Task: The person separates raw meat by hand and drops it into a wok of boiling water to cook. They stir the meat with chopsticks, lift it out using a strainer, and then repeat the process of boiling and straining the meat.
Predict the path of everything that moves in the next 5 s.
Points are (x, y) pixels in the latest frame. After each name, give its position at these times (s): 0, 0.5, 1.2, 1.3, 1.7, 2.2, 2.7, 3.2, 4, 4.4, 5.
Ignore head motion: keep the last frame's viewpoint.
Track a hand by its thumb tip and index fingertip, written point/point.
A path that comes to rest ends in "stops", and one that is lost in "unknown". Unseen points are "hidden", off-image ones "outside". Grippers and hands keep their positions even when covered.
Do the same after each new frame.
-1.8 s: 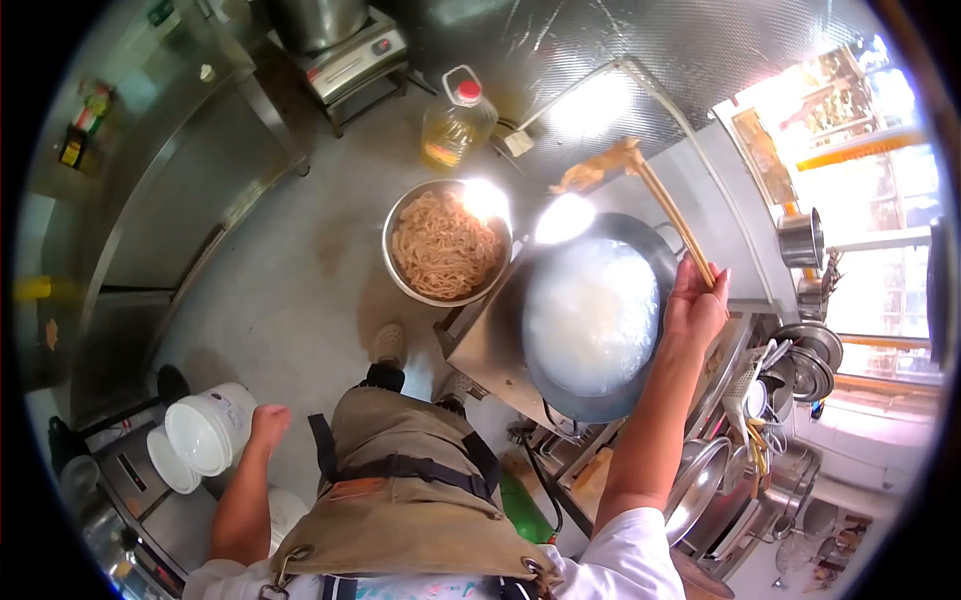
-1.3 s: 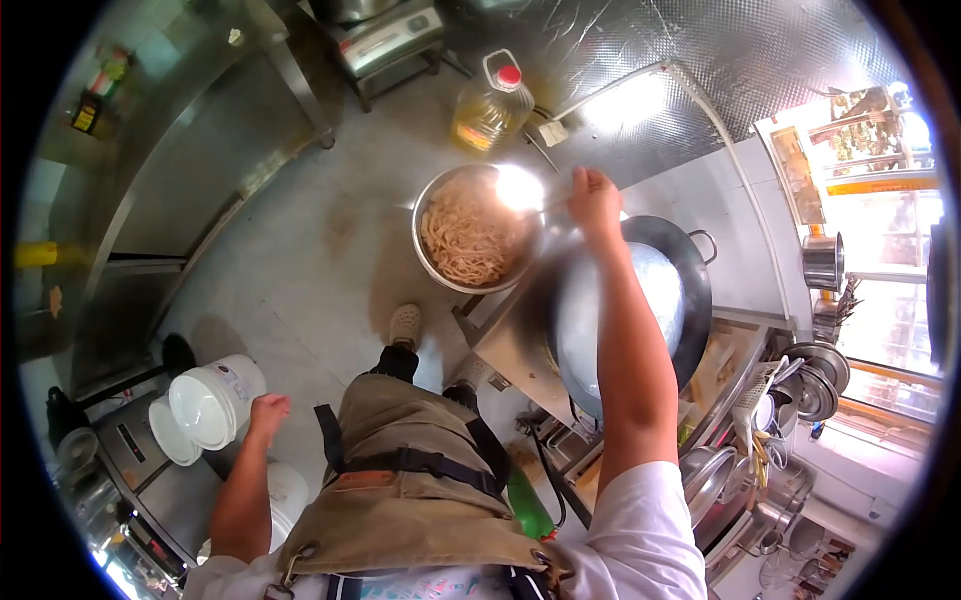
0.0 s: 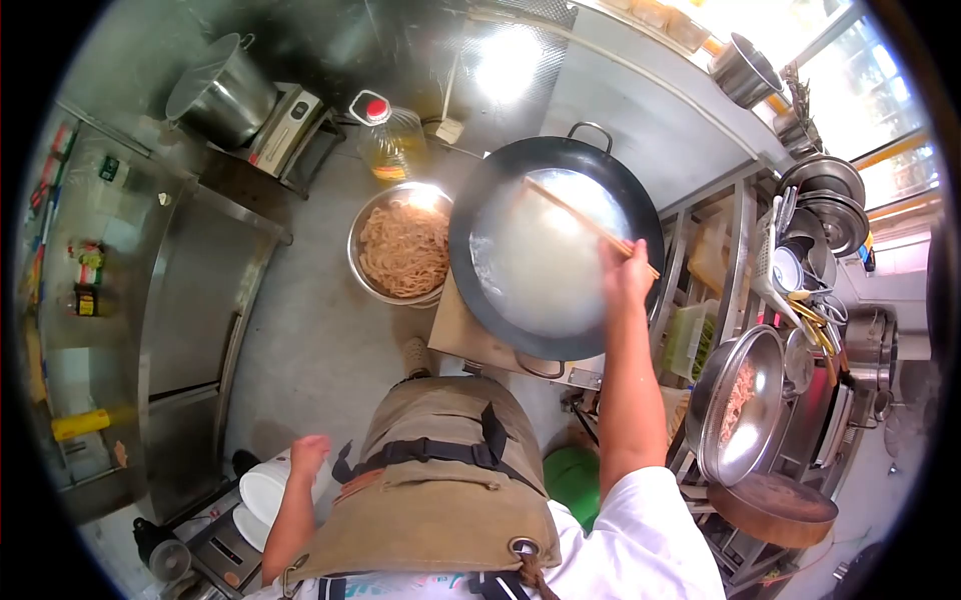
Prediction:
long wooden chopsticks: (587, 223) (599, 151) (405, 201) (404, 197) (654, 258) (562, 213) (668, 279) (545, 257) (590, 245) (579, 231) (638, 408)
left hand: (326, 445)/(327, 440) (332, 444)/(331, 440) (319, 460)/(321, 460) (316, 458)/(318, 457) (314, 440)/(315, 439) (313, 447)/(315, 444) (331, 461)/(330, 456) (321, 452)/(322, 449) (324, 461)/(325, 456) (312, 432)/(316, 429) (470, 323)/(467, 320)
right hand: (645, 241)/(625, 241) (687, 168)/(665, 175) (421, 160)/(425, 177) (407, 167)/(417, 182) (680, 240)/(671, 240) (606, 228)/(592, 231) (693, 256)/(683, 250) (579, 255)/(571, 264) (621, 243)/(606, 248) (629, 256)/(610, 253) (671, 443)/(652, 429)

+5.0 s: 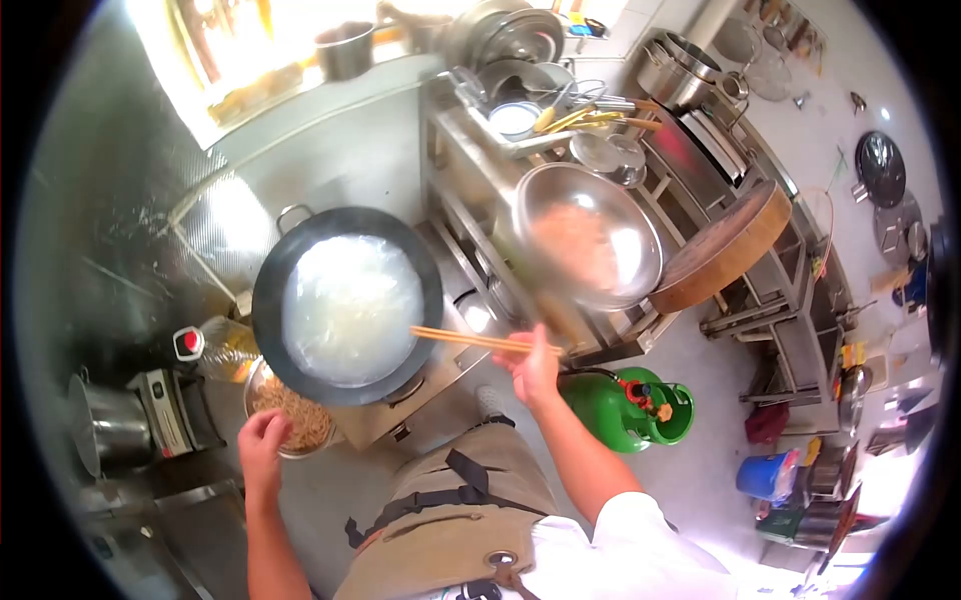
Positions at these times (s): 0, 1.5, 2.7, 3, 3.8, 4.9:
long wooden chopsticks: (483, 340) (582, 335) (572, 331) (557, 333) (527, 350) (399, 273)
large perforated steel colander: (587, 235) (614, 187) (609, 177) (600, 170) (393, 130) (291, 267)
batch of pink meat strips: (575, 244) (611, 195) (608, 174) (596, 176) (392, 146) (310, 290)
left hand: (285, 420)/(289, 419) (567, 175)/(562, 182) (562, 175)/(556, 178) (560, 174)/(552, 177) (272, 218)/(276, 211) (229, 277)/(224, 247)
right hand: (540, 330)/(514, 339) (642, 320)/(626, 329) (638, 310)/(616, 321) (624, 306)/(603, 319) (604, 324)/(579, 341) (428, 260)/(419, 270)

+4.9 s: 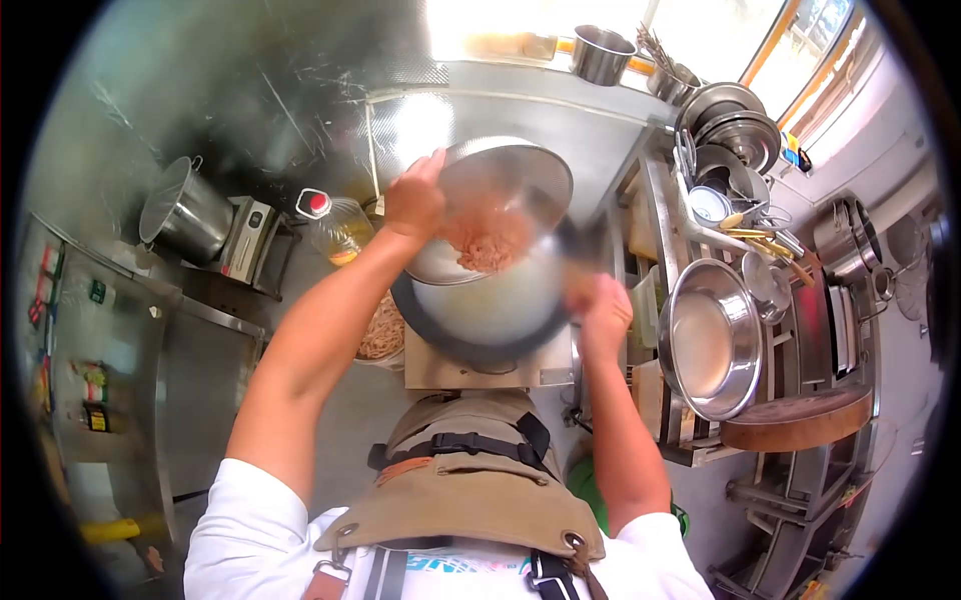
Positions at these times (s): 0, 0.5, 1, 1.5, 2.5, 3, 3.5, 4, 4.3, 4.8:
long wooden chopsticks: (575, 273) (545, 242) (529, 286) (489, 269) (501, 261) (480, 247) (485, 258) (479, 305) (457, 262) (482, 250)
large perforated steel colander: (485, 207) (536, 204) (474, 173) (339, 242) (273, 317) (278, 316) (283, 313) (280, 317) (278, 325) (275, 327)
batch of pink meat strips: (488, 235) (505, 269) (486, 286) (474, 284) (449, 280) (447, 287) (448, 277) (440, 283) (457, 289) (446, 284)
left hand: (430, 177)/(441, 152) (454, 190)/(479, 160) (379, 174)/(388, 140) (282, 327)/(270, 310) (254, 416)/(243, 403) (256, 414)/(243, 400) (258, 414)/(245, 399) (256, 422)/(244, 406) stops
right hand: (605, 278)/(591, 282) (560, 255)/(561, 255) (561, 290)/(562, 296) (500, 264)/(506, 266) (501, 234)/(516, 251) (485, 229)/(488, 242) (501, 255)/(506, 260) (483, 278)/(495, 287) (459, 244)/(472, 250) (479, 226)/(486, 241)

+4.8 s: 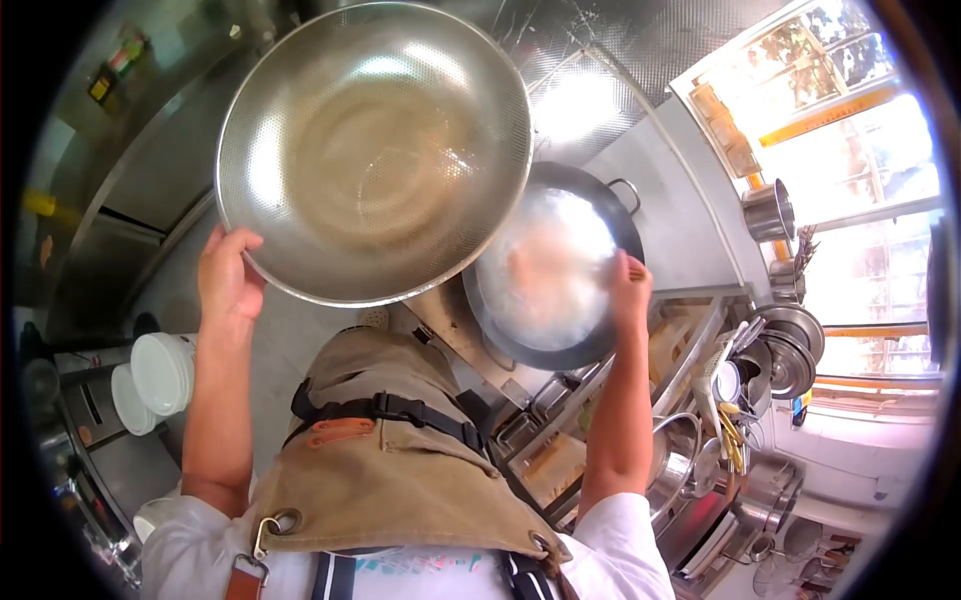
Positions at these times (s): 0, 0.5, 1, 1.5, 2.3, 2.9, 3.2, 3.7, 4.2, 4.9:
long wooden chopsticks: (595, 268) (599, 305) (600, 298) (553, 281) (592, 300) (586, 279) (606, 280) (614, 303) (602, 306) (565, 272)
large perforated steel colander: (372, 154) (392, 157) (404, 160) (391, 160) (365, 155) (371, 165) (371, 168) (365, 169) (355, 169) (355, 168)
batch of pink meat strips: (541, 264) (543, 276) (543, 272) (535, 281) (549, 273) (543, 288) (539, 273) stops
left hand: (254, 236)/(251, 204) (273, 228)/(272, 200) (281, 230)/(280, 201) (272, 237)/(271, 208) (251, 242)/(246, 213) (257, 248)/(255, 218) (256, 253)/(254, 223) (252, 256)/(250, 226) (246, 256)/(244, 224) (246, 249)/(245, 221)
right hand: (613, 250)/(602, 265) (621, 297)/(614, 306) (620, 300)/(611, 313) (585, 278)/(581, 292) (615, 274)/(609, 296) (617, 255)/(609, 268) (636, 284)/(622, 285) (638, 299)/(630, 313) (635, 312)/(622, 314) (585, 283)/(578, 287)

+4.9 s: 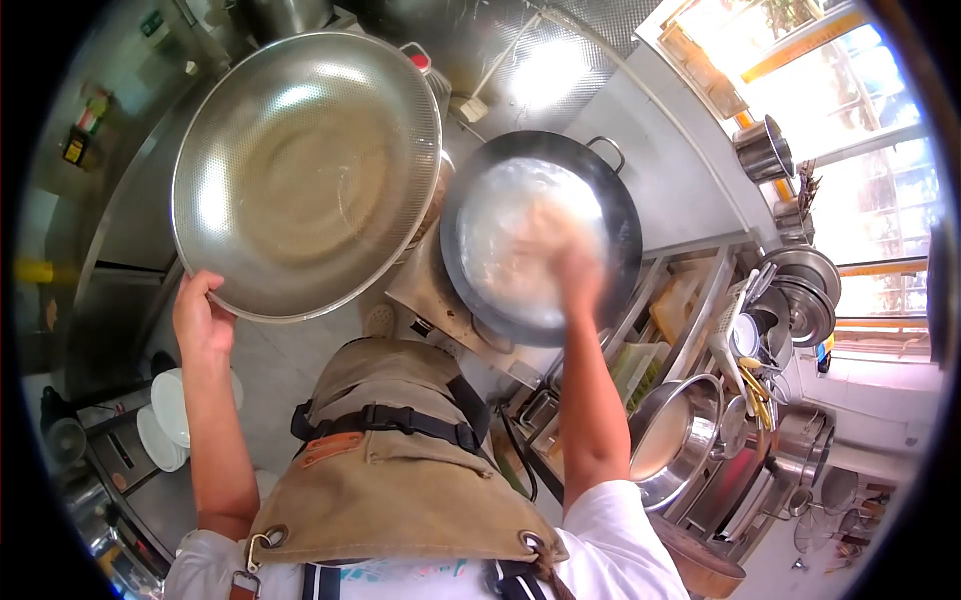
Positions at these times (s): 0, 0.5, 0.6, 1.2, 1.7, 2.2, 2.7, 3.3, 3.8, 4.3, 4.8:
long wooden chopsticks: (550, 243) (587, 245) (567, 251) (614, 261) (424, 344) (451, 366) (493, 400) (575, 259) (618, 247) (621, 247) (570, 258)
large perforated steel colander: (306, 177) (295, 179) (296, 177) (300, 184) (331, 154) (290, 164) (305, 144) (303, 129) (303, 130) (307, 141) (309, 137)
batch of pink meat strips: (529, 252) (531, 241) (537, 242) (522, 247) (499, 215) (499, 215) (499, 215) (532, 231) (532, 233) (533, 223) (522, 218)
left hand: (215, 278)/(212, 251) (212, 284)/(206, 258) (212, 283)/(207, 256) (213, 294)/(208, 267) (224, 201)/(228, 182) (191, 201)/(198, 186) (202, 189)/(209, 168) (206, 209)/(206, 187) (206, 213)/(206, 191) (212, 219)/(212, 196) (211, 212)/(211, 188)
right hand: (572, 251)/(566, 256) (610, 248)/(600, 259) (584, 248)/(585, 260) (643, 256)/(629, 268) (427, 352)/(439, 360) (413, 324)/(418, 329) (570, 385)/(533, 368) (586, 265)/(574, 273) (629, 258)/(623, 260) (631, 262)/(622, 265) (598, 243)/(579, 245)

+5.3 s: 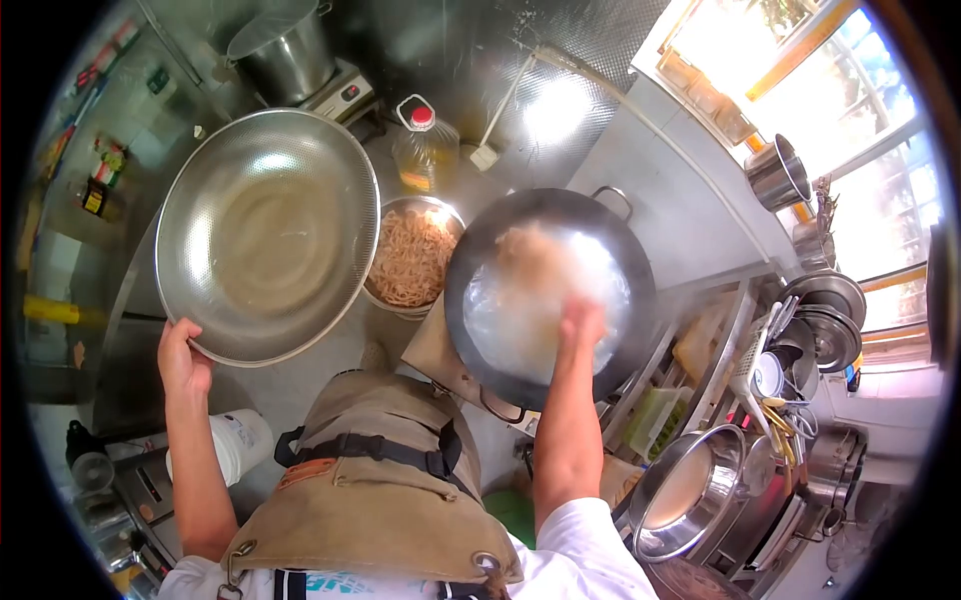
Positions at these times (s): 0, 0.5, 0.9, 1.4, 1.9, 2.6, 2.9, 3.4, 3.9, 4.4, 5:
long wooden chopsticks: (568, 288) (651, 272) (696, 266) (699, 255) (539, 167) hidden hidden hidden (442, 383) (602, 423) (617, 343)
large perforated steel colander: (267, 237) (273, 222) (271, 210) (269, 215) (246, 225) (222, 291) (234, 289) (262, 232) (594, 195) (621, 288) (589, 275)
batch of pink meat strips: (535, 258) (610, 212) (638, 208) (631, 190) (469, 123) (383, 241) hidden hidden hidden hidden hidden
left hand: (194, 326)/(192, 301) (198, 299)/(198, 277) (203, 274)/(203, 256) (212, 262)/(215, 245) (200, 262)/(203, 249) (180, 327)/(179, 317) (190, 325)/(189, 314) (190, 253)/(191, 232) (498, 115)/(553, 99) (615, 222)/(640, 225) (558, 231)/(598, 217)
right hand: (604, 304)/(586, 298) (680, 309)/(667, 301) (721, 332)/(710, 324) (712, 323)/(707, 317) (591, 233)/(559, 221) (385, 233)/(391, 237) (356, 276)/(358, 272) (361, 260)/(367, 261) (465, 409)/(449, 391) (611, 425)/(608, 416) (635, 349)/(622, 354)

